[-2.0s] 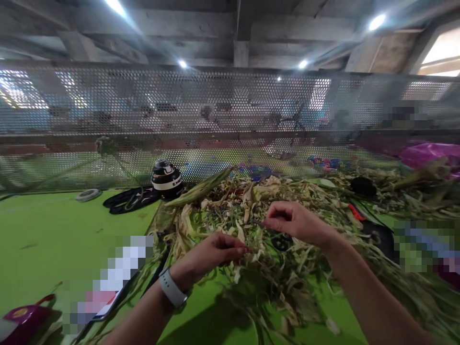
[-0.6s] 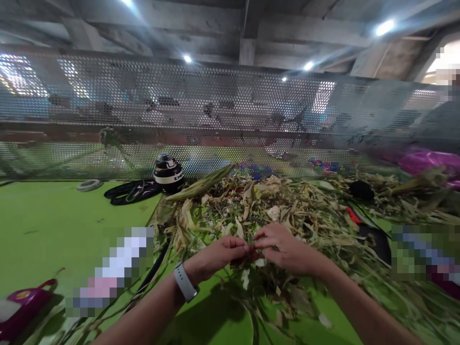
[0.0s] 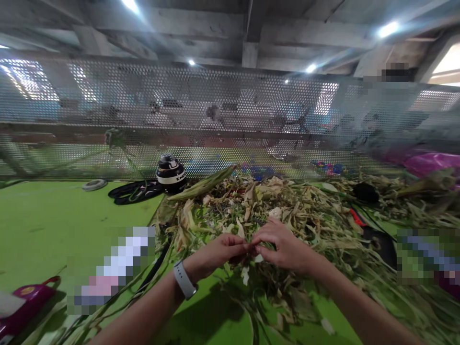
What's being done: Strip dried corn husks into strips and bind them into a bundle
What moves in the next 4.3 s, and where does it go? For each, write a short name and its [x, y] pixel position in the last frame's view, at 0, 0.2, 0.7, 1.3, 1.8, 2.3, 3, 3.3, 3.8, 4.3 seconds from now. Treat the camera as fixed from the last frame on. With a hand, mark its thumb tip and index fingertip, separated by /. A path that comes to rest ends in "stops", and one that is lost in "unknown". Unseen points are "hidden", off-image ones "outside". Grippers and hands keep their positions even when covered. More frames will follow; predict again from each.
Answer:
small bundle of corn husk strips: [251, 259] [253, 260] [257, 262] [257, 263] [250, 259] [249, 254] [252, 253] [252, 250] [248, 247] [249, 247]
left hand: [254, 248]/[252, 261] [252, 246]/[253, 257] [250, 251]/[254, 250] [251, 262]/[252, 256] [248, 260]/[250, 252] [246, 251]/[252, 251] [250, 248]/[254, 247] [246, 247]/[253, 243] [246, 241]/[246, 245] [247, 242]/[248, 241]
right hand: [259, 249]/[252, 251] [262, 245]/[258, 248] [263, 256]/[259, 260] [268, 257]/[262, 256] [257, 265]/[246, 244] [255, 256]/[248, 243] [250, 252]/[249, 250] [250, 247]/[249, 248] [255, 246]/[250, 243] [250, 245]/[247, 238]

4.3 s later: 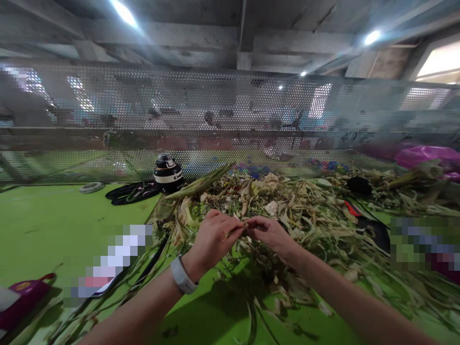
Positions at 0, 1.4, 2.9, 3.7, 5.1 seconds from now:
small bundle of corn husk strips: [245, 235] [241, 226] [237, 229] [248, 236] [241, 236]
left hand: [243, 230]/[244, 229] [231, 212]/[228, 220] [216, 208]/[218, 205] [249, 225]/[241, 234] [240, 229]/[241, 228]
right hand: [246, 233]/[243, 228] [265, 209]/[267, 217] [260, 212]/[264, 221] [258, 222]/[257, 231] [245, 231]/[248, 238]

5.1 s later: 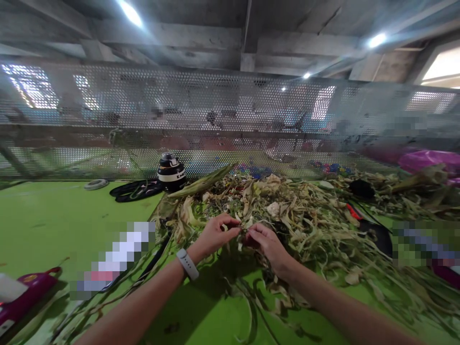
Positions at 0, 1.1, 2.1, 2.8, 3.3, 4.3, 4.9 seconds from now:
small bundle of corn husk strips: [243, 236] [241, 235] [249, 234] [247, 246] [248, 244] [253, 241] [244, 246]
left hand: [241, 228]/[243, 228] [240, 235]/[241, 239] [250, 232]/[243, 239] [253, 241]/[248, 246] [251, 240]/[245, 242] [250, 241]/[256, 236] [246, 247]/[242, 247]
right hand: [247, 231]/[250, 238] [248, 231]/[249, 240] [253, 224]/[255, 235] [251, 240]/[246, 246] [254, 226]/[251, 231] [253, 224]/[253, 231] [249, 231]/[250, 234]

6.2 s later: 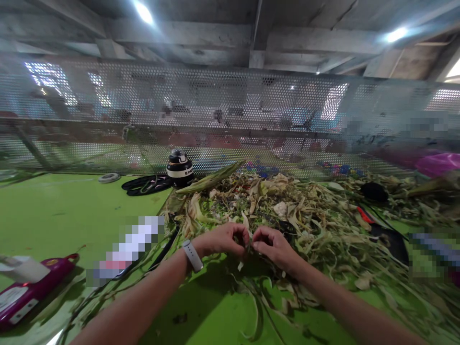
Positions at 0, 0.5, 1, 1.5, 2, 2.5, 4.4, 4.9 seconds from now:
small bundle of corn husk strips: [247, 250] [249, 247] [251, 246] [247, 233] [251, 238] [243, 223] [257, 249] [251, 221]
left hand: [245, 257]/[247, 248] [253, 245]/[255, 239] [256, 241]/[255, 242] [247, 222]/[240, 226] [250, 246]/[246, 245] [236, 218]/[233, 223] [257, 244]/[254, 250] [246, 222]/[244, 220]
right hand: [253, 246]/[255, 247] [258, 244]/[256, 246] [260, 241]/[257, 243] [256, 229]/[258, 233] [255, 231]/[257, 234] [263, 220]/[267, 225] [268, 229]/[271, 237] [267, 221]/[275, 229]

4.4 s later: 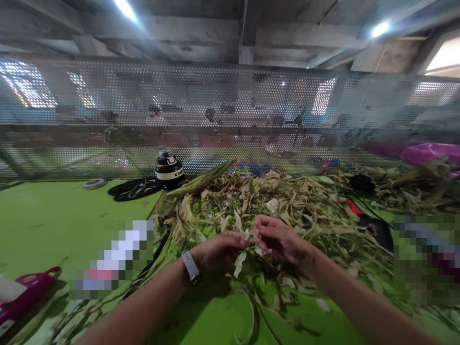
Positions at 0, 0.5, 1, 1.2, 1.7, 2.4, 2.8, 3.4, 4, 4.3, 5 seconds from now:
black-handled scissors: [271, 220] [271, 220] [271, 220] [271, 220] [271, 220] [275, 221] [272, 199] [251, 223] stops
small bundle of corn husk strips: [248, 248] [242, 220] [220, 219] [204, 194] [178, 178] [199, 187] [197, 187] [205, 190] [210, 191] [214, 194] [217, 198]
left hand: [248, 242]/[245, 248] [237, 222]/[235, 219] [219, 223]/[224, 218] [208, 204]/[210, 201] [188, 180]/[185, 175] [208, 192]/[208, 189] [207, 189]/[206, 187] [216, 192]/[212, 191] [216, 193]/[213, 193] [220, 196]/[216, 197] [222, 198]/[214, 201]
right hand: [257, 227]/[262, 235] [258, 219]/[266, 227] [262, 216]/[275, 230] [265, 235]/[274, 243] [273, 228]/[273, 230] [285, 226]/[284, 224] [280, 206]/[279, 202] [251, 235]/[259, 231] [253, 233]/[260, 228] [257, 231]/[259, 223] [259, 231]/[260, 226]

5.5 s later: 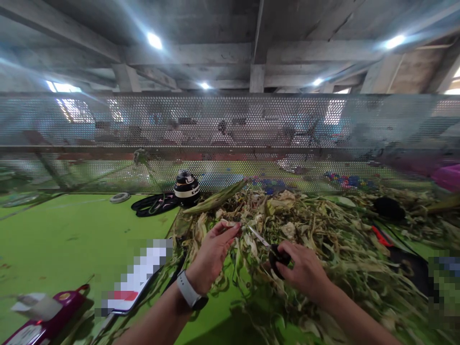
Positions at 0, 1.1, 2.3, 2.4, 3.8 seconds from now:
black-handled scissors: [270, 247] [272, 261] [289, 239] [288, 242] [281, 258]
small bundle of corn husk strips: [235, 226] [236, 227] [262, 249] [266, 252] [244, 236]
left hand: [239, 228]/[231, 229] [238, 227]/[232, 227] [269, 256]/[260, 235] [272, 258]/[268, 247] [257, 239]/[254, 238]
right hand: [274, 261]/[280, 260] [275, 268]/[277, 281] [276, 249]/[286, 237] [275, 252]/[285, 239] [274, 269]/[283, 265]

